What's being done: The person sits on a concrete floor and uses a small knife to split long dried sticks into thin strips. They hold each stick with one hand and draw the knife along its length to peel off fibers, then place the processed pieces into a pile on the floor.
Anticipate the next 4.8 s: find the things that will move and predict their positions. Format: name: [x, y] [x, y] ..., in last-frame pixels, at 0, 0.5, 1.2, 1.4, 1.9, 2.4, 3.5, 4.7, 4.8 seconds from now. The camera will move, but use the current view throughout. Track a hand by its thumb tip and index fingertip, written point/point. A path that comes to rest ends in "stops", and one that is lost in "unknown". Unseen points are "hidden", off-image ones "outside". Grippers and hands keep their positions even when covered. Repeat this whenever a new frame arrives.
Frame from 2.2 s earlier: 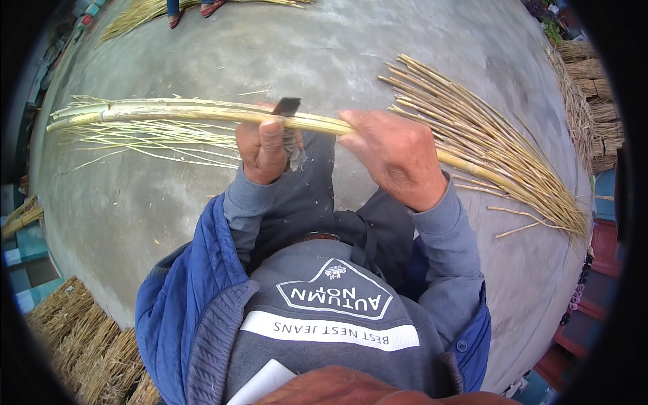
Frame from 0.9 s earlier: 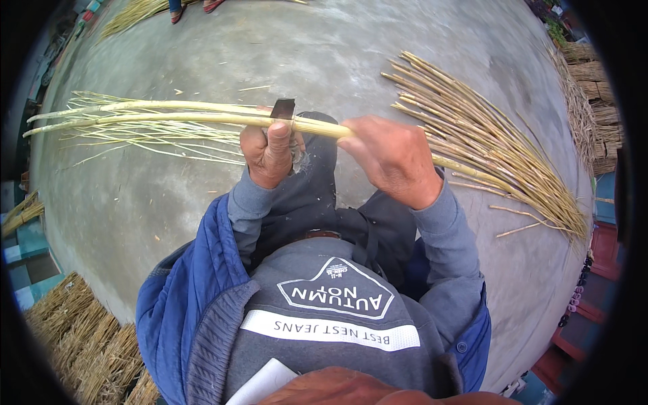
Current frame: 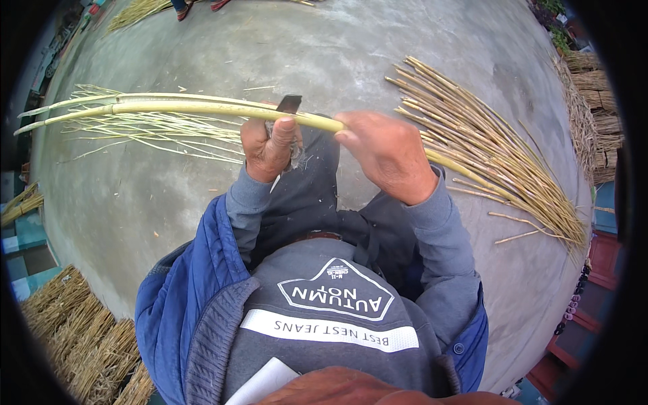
small knife with wrapped handle: [287, 130] [311, 146] [266, 130] [294, 137] [263, 126] [313, 155] [292, 145] [252, 167] [224, 162]
long partly split stick: [322, 123] [323, 138] [318, 127] [317, 129] [319, 128] [318, 143] [312, 137] [271, 152] [272, 146]
left hand: [293, 123]/[296, 118] [309, 146]/[311, 137] [276, 126]/[279, 117] [292, 126]/[291, 116] [265, 119]/[276, 123] [304, 153]/[307, 140] [283, 142]/[286, 135] [225, 153]/[251, 155] [212, 151]/[240, 152]
right hand: [341, 137]/[343, 122] [330, 152]/[340, 145] [347, 144]/[346, 127] [339, 149]/[338, 131] [343, 142]/[347, 128] [323, 160]/[332, 147] [327, 151]/[327, 135] [289, 161]/[303, 156] [293, 156]/[306, 152]

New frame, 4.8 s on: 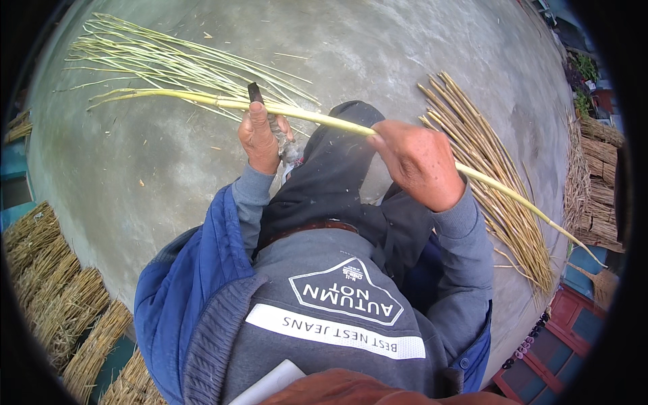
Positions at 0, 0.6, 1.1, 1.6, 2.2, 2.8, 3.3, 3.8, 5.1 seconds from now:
small knife with wrapped handle: [271, 125] [308, 140] [318, 148] [300, 138] [323, 146] [331, 164] [321, 152] [303, 141] [327, 128]
long partly split stick: [339, 124] [326, 125] [320, 131] [330, 126] [334, 132] [334, 139] [331, 128] [336, 131] [331, 111]
left hand: [264, 107]/[290, 119] [296, 118]/[311, 133] [296, 126]/[316, 138] [291, 115]/[307, 130] [317, 124]/[324, 143] [324, 135]/[334, 150] [311, 117]/[317, 135] [304, 118]/[312, 135] [332, 112]/[332, 126]
right hand: [365, 142]/[379, 143] [336, 134]/[350, 135] [327, 141]/[341, 143] [351, 137]/[364, 140] [339, 137]/[350, 142] [338, 143]/[349, 150] [354, 139]/[362, 144] [348, 141]/[355, 145] [355, 127]/[351, 129]

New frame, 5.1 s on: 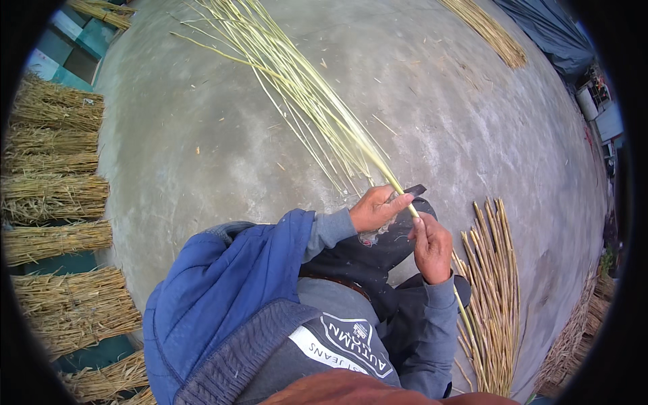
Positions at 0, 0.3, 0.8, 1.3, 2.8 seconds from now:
small knife with wrapped handle: [393, 211] [374, 212] [367, 182] [365, 188] [357, 176]
long partly split stick: [404, 198] [389, 203] [394, 184] [390, 191] [392, 196]
left hand: [405, 200]/[397, 210] [394, 193]/[386, 208] [388, 162]/[378, 177] [376, 165]/[369, 182] [368, 160]/[365, 175]
right hand: [416, 222]/[411, 221] [408, 227]/[408, 227] [413, 207]/[409, 205] [398, 202]/[400, 206] [401, 209]/[404, 215]

